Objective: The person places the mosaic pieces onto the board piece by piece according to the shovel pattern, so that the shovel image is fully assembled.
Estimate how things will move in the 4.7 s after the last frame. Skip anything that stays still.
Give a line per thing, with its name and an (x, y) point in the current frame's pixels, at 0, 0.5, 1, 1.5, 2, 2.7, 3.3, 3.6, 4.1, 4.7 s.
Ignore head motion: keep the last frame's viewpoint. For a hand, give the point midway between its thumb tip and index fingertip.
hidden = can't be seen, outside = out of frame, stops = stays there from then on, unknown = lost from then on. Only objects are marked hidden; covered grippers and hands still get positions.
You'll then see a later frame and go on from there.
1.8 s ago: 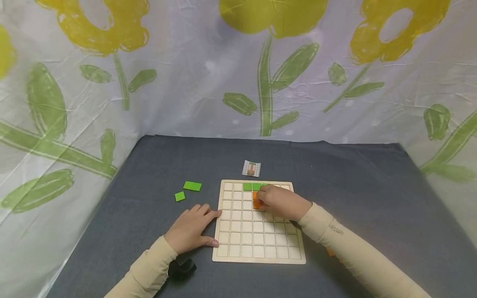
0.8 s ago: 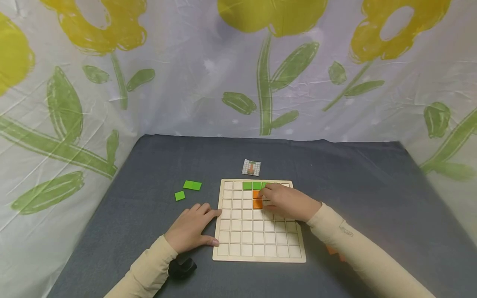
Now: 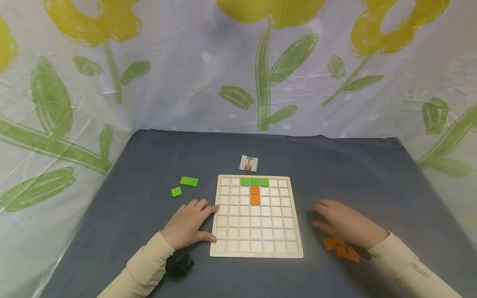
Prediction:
orange square tile: (329, 243) (329, 243) (330, 241) (327, 230) (314, 215) (285, 207) (266, 203) (258, 203) (255, 208) (255, 209)
right hand: (305, 218) (316, 238) (319, 243) (317, 235) (308, 221) (281, 213) (262, 207) (254, 207) (250, 212) (249, 212)

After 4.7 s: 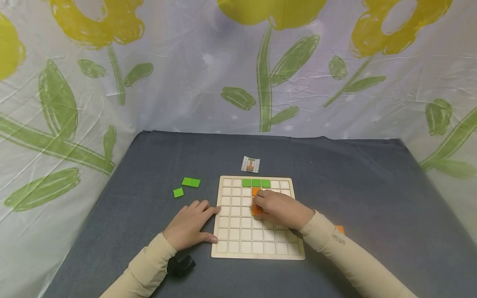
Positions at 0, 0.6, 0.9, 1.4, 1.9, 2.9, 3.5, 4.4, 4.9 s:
orange square tile: (340, 229) (340, 229) (340, 229) hidden hidden (333, 225) (325, 215) (284, 204) (261, 207)
right hand: (251, 213) (250, 212) (250, 212) (284, 207) (321, 225) (323, 224) (314, 216) (274, 205) (254, 209)

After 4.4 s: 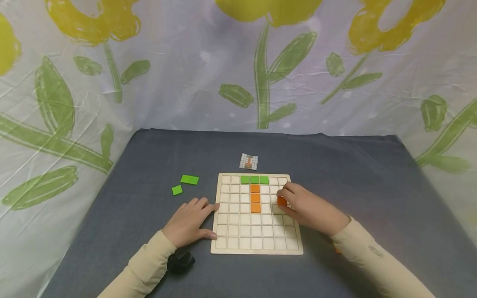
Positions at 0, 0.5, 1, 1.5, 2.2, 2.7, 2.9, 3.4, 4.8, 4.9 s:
orange square tile: (282, 200) (260, 204) (247, 214) (244, 218) stops
right hand: (272, 202) (253, 206) (240, 215) (237, 217) (236, 218) (268, 210) (289, 213) (324, 232) (321, 234) (320, 233)

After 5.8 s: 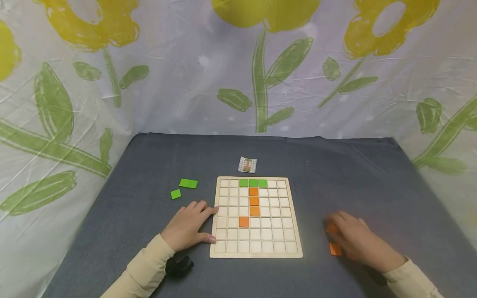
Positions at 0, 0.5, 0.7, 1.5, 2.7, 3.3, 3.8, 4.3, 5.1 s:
orange square tile: (332, 228) (323, 218) (314, 213) (272, 211) (254, 222) stops
right hand: (320, 228) (310, 214) (303, 213) (261, 210) (244, 218) (249, 218) (294, 217) (323, 240) (325, 244)

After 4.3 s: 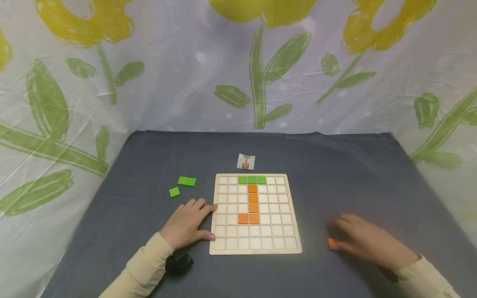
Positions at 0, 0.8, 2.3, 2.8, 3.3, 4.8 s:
orange square tile: (333, 243) (333, 240) (282, 207) (269, 212) (266, 217) (265, 219)
right hand: (322, 236) (324, 240) (275, 210) (261, 214) (259, 219) (278, 215)

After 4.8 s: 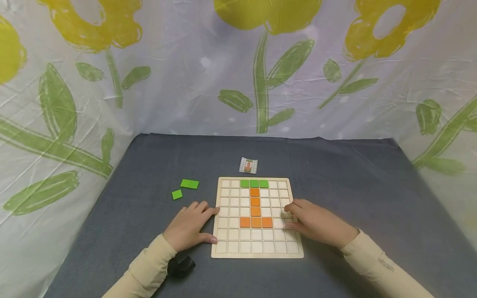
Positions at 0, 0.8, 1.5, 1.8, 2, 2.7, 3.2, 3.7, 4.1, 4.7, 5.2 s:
orange square tile: hidden (352, 252) (351, 249) (345, 243) (333, 233) (287, 217) (262, 228) (258, 235) stops
right hand: (280, 218) (339, 251) (341, 253) (335, 246) (325, 234) (281, 218) (256, 231) (252, 235) (251, 236) (256, 220) (279, 177)

